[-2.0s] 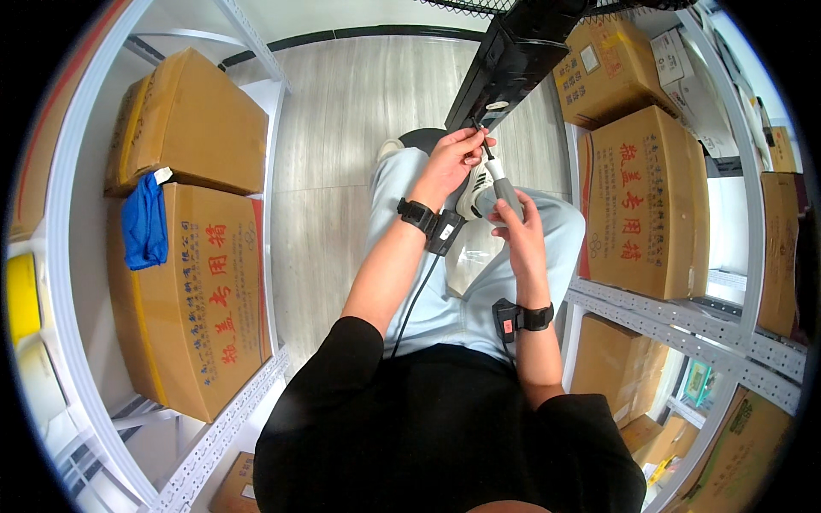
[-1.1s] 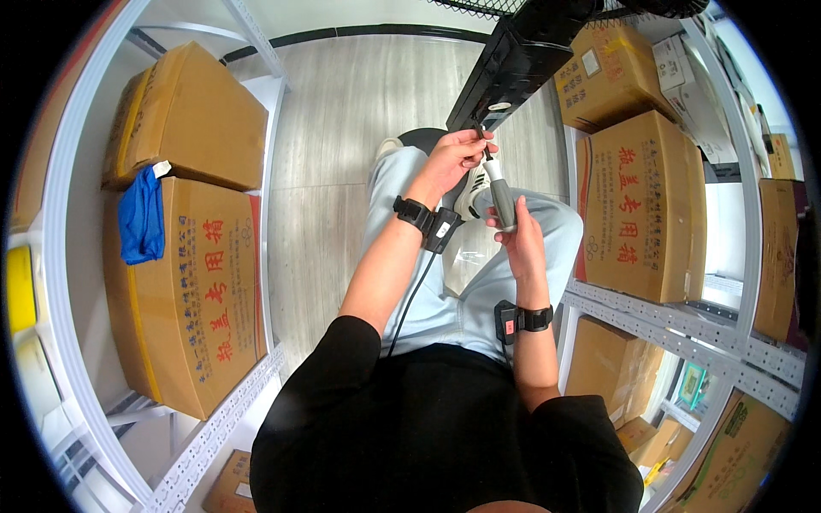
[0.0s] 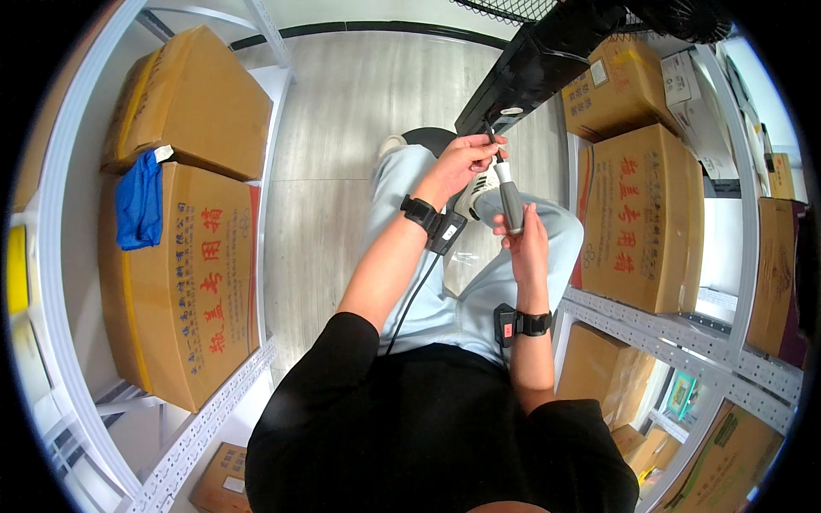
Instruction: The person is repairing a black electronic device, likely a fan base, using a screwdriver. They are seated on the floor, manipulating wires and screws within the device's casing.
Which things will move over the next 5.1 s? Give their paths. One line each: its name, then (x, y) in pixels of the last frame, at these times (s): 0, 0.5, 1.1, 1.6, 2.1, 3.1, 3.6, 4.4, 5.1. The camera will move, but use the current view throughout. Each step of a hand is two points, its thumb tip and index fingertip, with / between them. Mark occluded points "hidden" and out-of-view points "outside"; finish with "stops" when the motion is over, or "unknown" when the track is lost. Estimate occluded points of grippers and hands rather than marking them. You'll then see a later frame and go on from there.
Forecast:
gray and white screwdriver: (507, 186) (508, 184) (509, 182) (510, 181) (508, 181) (508, 180) (506, 182) (512, 201) (501, 214)
left hand: (495, 145)/(504, 142) (494, 143)/(502, 143) (496, 144)/(505, 143) (497, 145)/(505, 144) (497, 145)/(505, 143) (496, 143)/(503, 141) (494, 142)/(500, 141) (470, 143)/(480, 143) (466, 142)/(475, 147)
right hand: (530, 205)/(508, 204) (533, 204)/(514, 200) (531, 202)/(514, 198) (533, 202)/(515, 200) (529, 198)/(516, 194) (528, 197)/(511, 197) (513, 195)/(514, 192) (518, 211)/(514, 203) (510, 224)/(503, 215)

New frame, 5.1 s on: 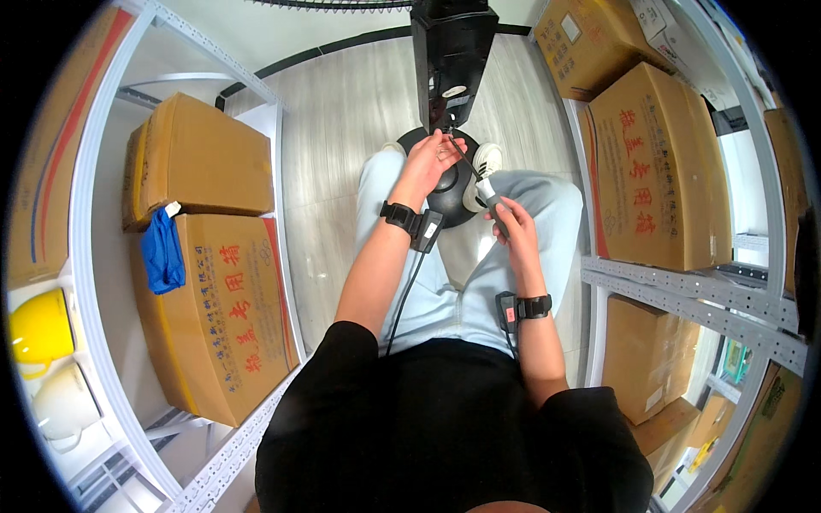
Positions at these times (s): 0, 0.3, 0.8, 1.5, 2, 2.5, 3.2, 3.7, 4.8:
gray and white screwdriver: (490, 198) (490, 197) (489, 198) (506, 197) (518, 187) (518, 172) (507, 159) stops
left hand: (441, 134)/(452, 136) (441, 138)/(450, 136) (441, 134)/(452, 135) (457, 141)/(465, 147) (471, 120)/(481, 129) (471, 107)/(485, 106) (482, 120)/(495, 114) stops
right hand: (499, 205)/(494, 198) (498, 206)/(493, 200) (497, 206)/(493, 201) (509, 212)/(518, 197) (519, 203)/(529, 191) (519, 187)/(529, 175) (513, 167)/(517, 161) (519, 175)/(519, 171) (517, 177)/(519, 176)

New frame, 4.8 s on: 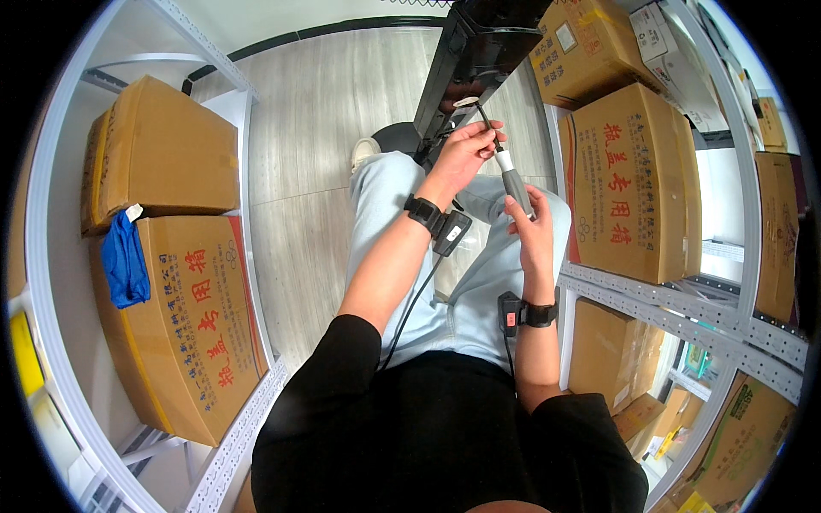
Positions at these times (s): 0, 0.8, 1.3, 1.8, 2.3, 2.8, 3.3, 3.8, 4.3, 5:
gray and white screwdriver: (508, 172) (509, 172) (510, 171) (509, 171) (508, 170) (507, 171) (491, 168) (481, 163) (489, 164) (484, 160)
left hand: (491, 131)/(501, 127) (490, 132)/(499, 126) (490, 132)/(500, 126) (491, 130)/(500, 123) (488, 129)/(500, 120) (487, 129)/(497, 124) (472, 124)/(481, 124) (465, 120)/(471, 115) (467, 116)/(471, 115) (467, 113)/(471, 111)
right hand: (522, 192)/(520, 189) (519, 193)/(517, 187) (513, 199)/(527, 186) (527, 192)/(517, 187) (511, 201)/(526, 184) (512, 198)/(524, 183) (513, 185)/(491, 187) (508, 185)/(493, 181) (517, 184)/(518, 175) (510, 179)/(500, 176)

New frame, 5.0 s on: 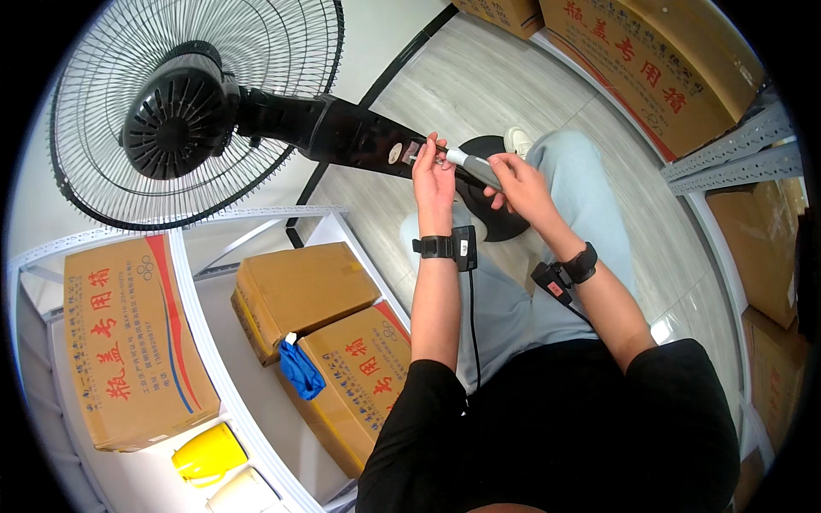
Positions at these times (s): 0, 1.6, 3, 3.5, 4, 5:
gray and white screwdriver: (468, 162) (471, 158) (498, 198) stops
left hand: (427, 140)/(433, 133) (440, 175)/(442, 163) (431, 174)/(440, 172) stops
right hand: (489, 162)/(492, 161) (473, 162)/(479, 161) (505, 204)/(509, 196) stops

